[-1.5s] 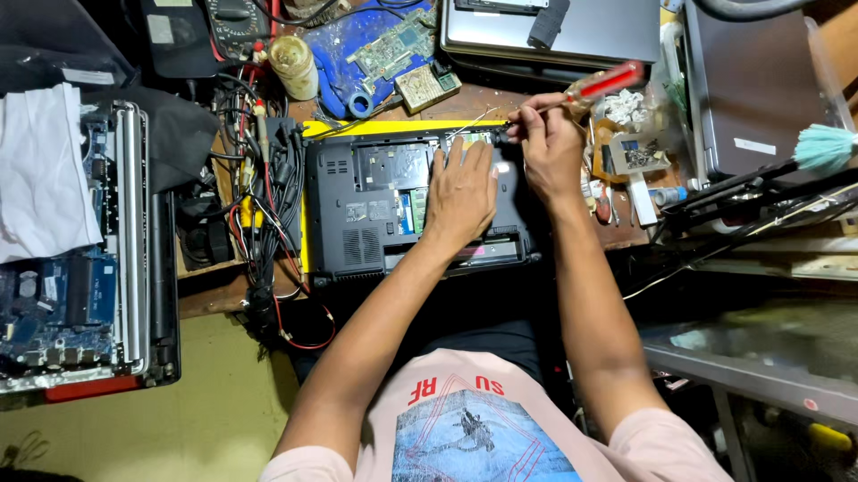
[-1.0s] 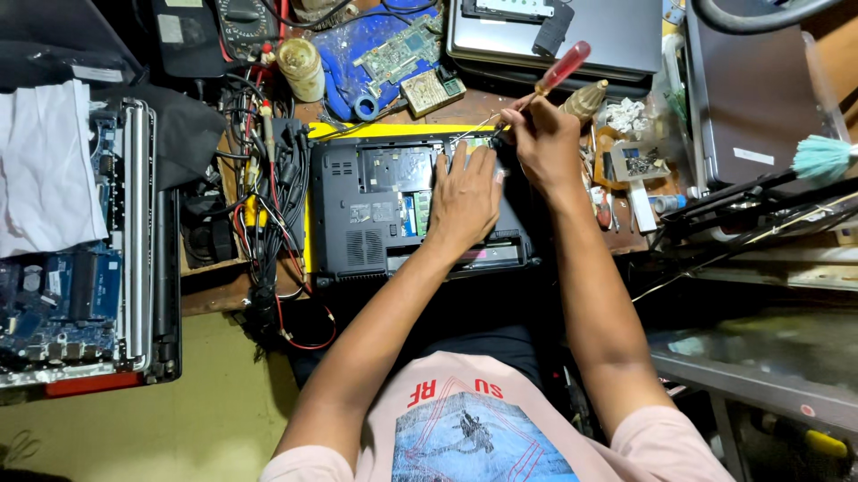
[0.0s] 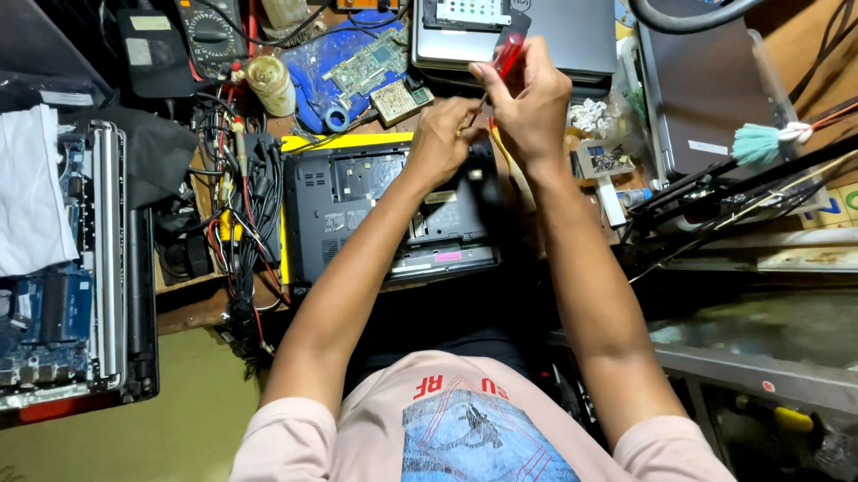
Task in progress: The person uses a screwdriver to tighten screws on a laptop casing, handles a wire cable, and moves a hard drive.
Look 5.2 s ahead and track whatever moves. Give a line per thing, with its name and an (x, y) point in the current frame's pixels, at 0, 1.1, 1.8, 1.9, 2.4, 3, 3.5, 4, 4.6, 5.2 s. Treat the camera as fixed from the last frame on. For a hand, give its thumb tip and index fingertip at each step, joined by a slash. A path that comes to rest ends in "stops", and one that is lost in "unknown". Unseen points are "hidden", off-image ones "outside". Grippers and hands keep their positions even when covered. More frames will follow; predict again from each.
red-handled screwdriver: (497, 76) (494, 74) (519, 89) (495, 96) (485, 93) (476, 92) (482, 94) (469, 94) (463, 96) (502, 163)
left hand: (469, 130)/(481, 104) (468, 111)/(468, 124) (436, 135)/(436, 130) (440, 138)/(436, 133) (445, 137)/(443, 137) (455, 140)/(455, 138) (456, 139)/(450, 143) (459, 149)/(453, 134) (448, 127)/(446, 132) (444, 130)/(440, 133)
right hand: (475, 64)/(500, 63) (481, 72)/(480, 59) (508, 115)/(485, 118) (480, 122)/(479, 122) (465, 129)/(469, 116) (460, 123)/(462, 120) (468, 130)/(468, 123) (458, 132)/(461, 134) (458, 127)/(457, 130) (513, 186)/(517, 180)

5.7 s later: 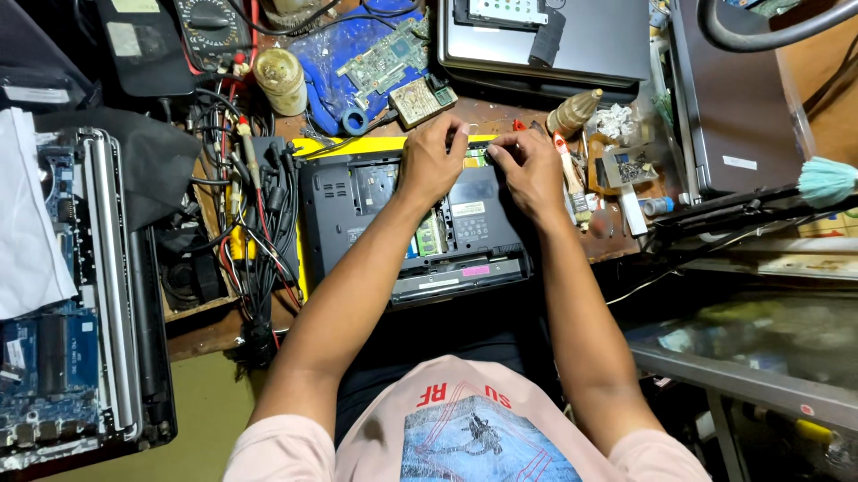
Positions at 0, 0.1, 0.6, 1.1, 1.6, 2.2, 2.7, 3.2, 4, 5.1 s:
thin white wire: (466, 129) (467, 129) (478, 128) (477, 137) (480, 145) (482, 151) (477, 149) stops
left hand: (466, 128)/(463, 134) (468, 127)/(464, 133) (470, 129)/(465, 133) (472, 129)/(468, 137) (477, 150)/(474, 146) (482, 159)/(476, 161) (478, 159)/(474, 145) stops
right hand: (492, 148)/(494, 142) (490, 150)/(498, 136) (494, 135)/(495, 127) (488, 143)/(488, 138) (495, 163)/(492, 158) stops

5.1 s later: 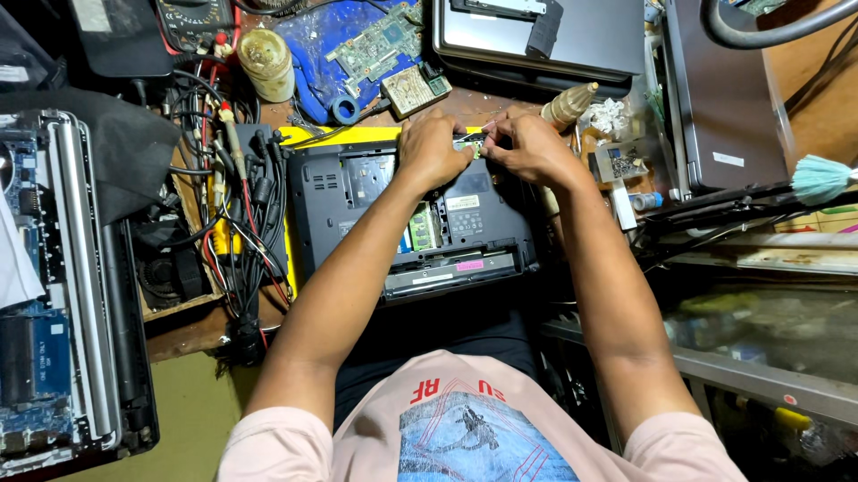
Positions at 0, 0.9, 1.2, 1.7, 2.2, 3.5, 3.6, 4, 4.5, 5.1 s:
left hand: (474, 150)/(463, 136) (474, 149)/(462, 136) (475, 150)/(463, 135) (475, 155)/(464, 136) (476, 153)/(463, 135) (471, 144)/(469, 148) (470, 146)/(470, 152) (470, 142)/(469, 146) (465, 143)/(464, 135) (465, 143)/(463, 135)

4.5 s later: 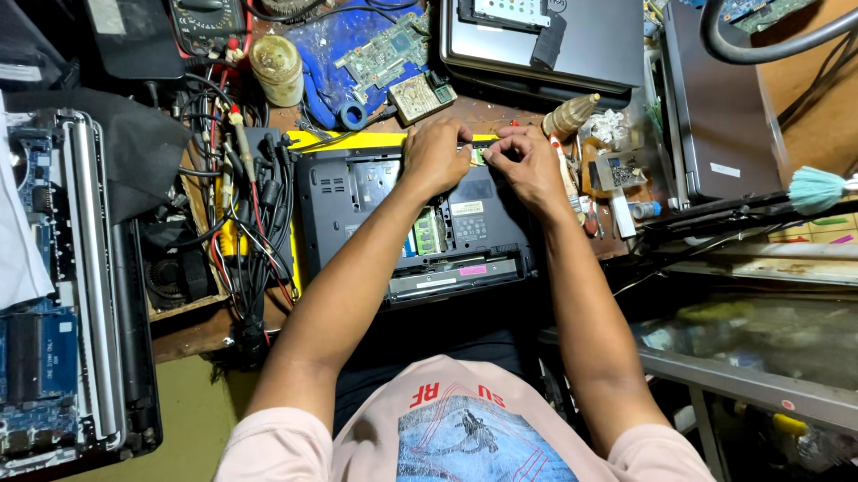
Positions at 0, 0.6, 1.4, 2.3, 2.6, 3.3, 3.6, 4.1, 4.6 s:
red-handled screwdriver: hidden hidden hidden hidden hidden (532, 178) (611, 120) (606, 188) (599, 187)
thin white wire: (475, 147) (475, 147) (479, 149) (484, 148) (491, 147) (522, 163) stops
left hand: (471, 148)/(470, 140) (471, 147)/(469, 140) (474, 152)/(470, 144) (476, 152)/(471, 141) (483, 151)/(473, 141) (487, 148)/(478, 141) (529, 177)/(533, 170) (522, 200)/(525, 177) (526, 192)/(524, 177)
right hand: (488, 156)/(491, 151) (488, 155)/(490, 152) (489, 156)/(492, 152) (488, 155)/(492, 149) (495, 155)/(496, 162) (544, 225)/(553, 225) (607, 188)/(599, 188) (544, 177)/(548, 176) (543, 178)/(544, 177)

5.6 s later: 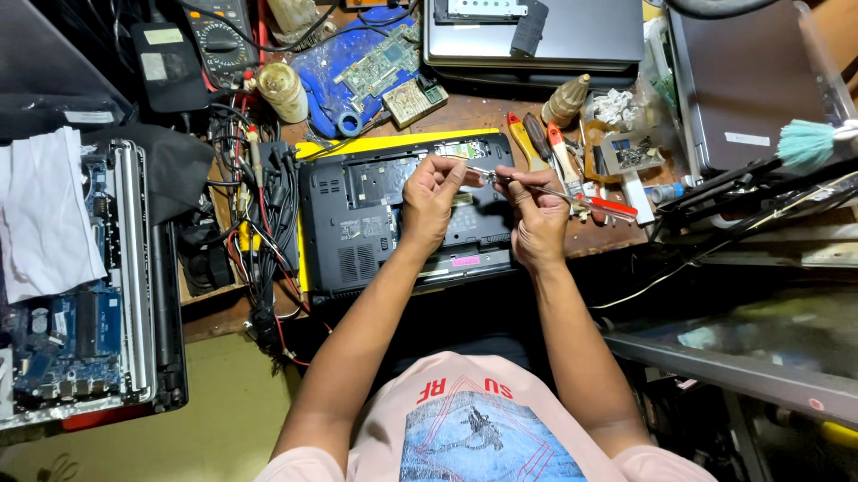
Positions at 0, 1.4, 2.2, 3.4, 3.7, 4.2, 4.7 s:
red-handled screwdriver: (576, 198) (549, 81) (534, 70) (537, 52) stops
left hand: (465, 164)/(467, 167) (491, 183)/(491, 166) (511, 104)/(524, 108) (508, 108)/(530, 97) (502, 114)/(508, 116) (497, 120)/(510, 112) (511, 91)/(523, 85)
right hand: (511, 177)/(517, 179) (514, 109)/(518, 115) (540, 57)/(530, 26) (514, 35)/(546, 43) (529, 45)/(521, 28) (516, 34)/(533, 41) (508, 36)/(550, 57)

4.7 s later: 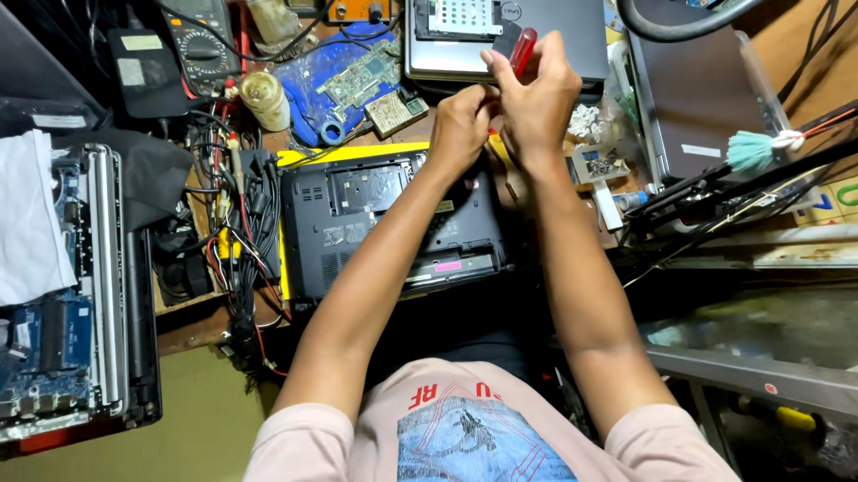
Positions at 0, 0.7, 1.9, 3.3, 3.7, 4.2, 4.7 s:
red-handled screwdriver: (516, 67) (546, 114) (539, 160) (544, 171) (546, 172) (545, 170) (566, 128)
left hand: (491, 102)/(501, 97) (454, 165)/(464, 150) (463, 174)/(461, 155) (443, 150)/(442, 150) (445, 151)/(447, 153) (449, 155)/(447, 157) (434, 158)/(444, 145)
right hand: (489, 49)/(527, 70) (538, 104)/(531, 104) (493, 158)/(495, 155) (498, 159)/(504, 154) (503, 159)/(507, 157) (500, 159)/(506, 158) (520, 140)/(516, 141)

